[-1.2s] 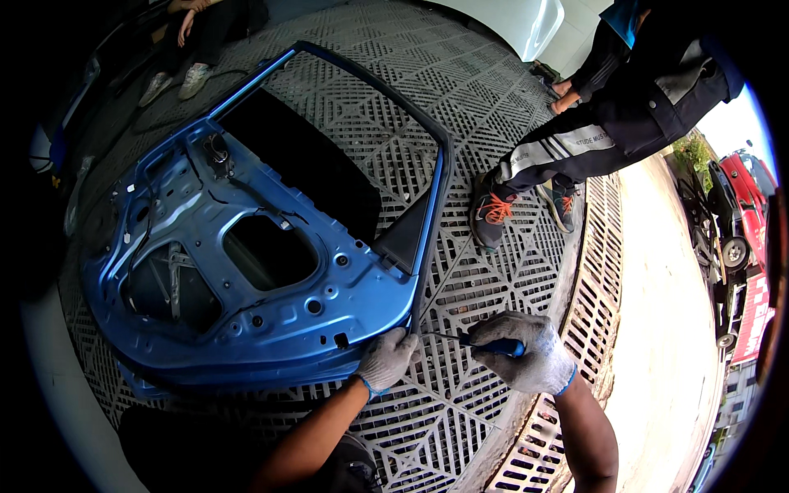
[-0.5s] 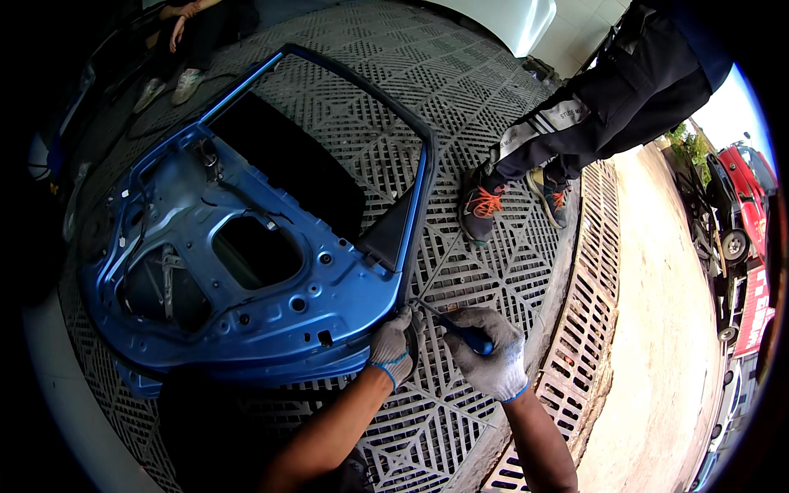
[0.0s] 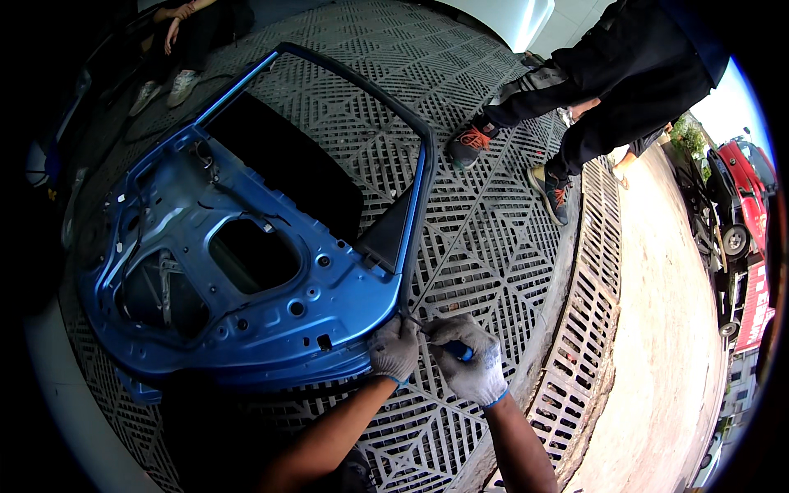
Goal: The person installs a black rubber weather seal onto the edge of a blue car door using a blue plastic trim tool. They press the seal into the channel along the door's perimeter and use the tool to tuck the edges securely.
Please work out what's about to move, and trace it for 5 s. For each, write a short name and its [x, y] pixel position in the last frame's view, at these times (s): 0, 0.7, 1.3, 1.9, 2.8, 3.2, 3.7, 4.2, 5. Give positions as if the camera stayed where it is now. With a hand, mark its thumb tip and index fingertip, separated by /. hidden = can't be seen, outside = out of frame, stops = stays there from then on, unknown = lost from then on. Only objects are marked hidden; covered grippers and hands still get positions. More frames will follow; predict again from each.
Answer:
blue-handled screwdriver tool: [449, 345] [421, 347] [418, 373] [469, 324] [457, 327] [467, 289] [475, 256] [529, 215] [345, 327]
black rubber weather seal: [413, 255] [408, 254] [413, 258] [408, 254] [416, 251] [417, 229] [423, 226] [509, 200] [79, 177]
left hand: [409, 319]/[409, 321] [403, 318]/[402, 319] [419, 323]/[412, 312] [405, 299]/[416, 308] [441, 307]/[438, 303] [442, 298]/[440, 297] [433, 282]/[424, 276] [414, 260]/[380, 213] [67, 94]/[62, 109]
right hand: [436, 347]/[436, 340] [413, 347]/[407, 343] [413, 367]/[403, 358] [442, 323]/[446, 321] [444, 324]/[441, 319] [422, 239]/[435, 235] [435, 243]/[439, 232] [512, 189]/[510, 197] [291, 329]/[307, 311]

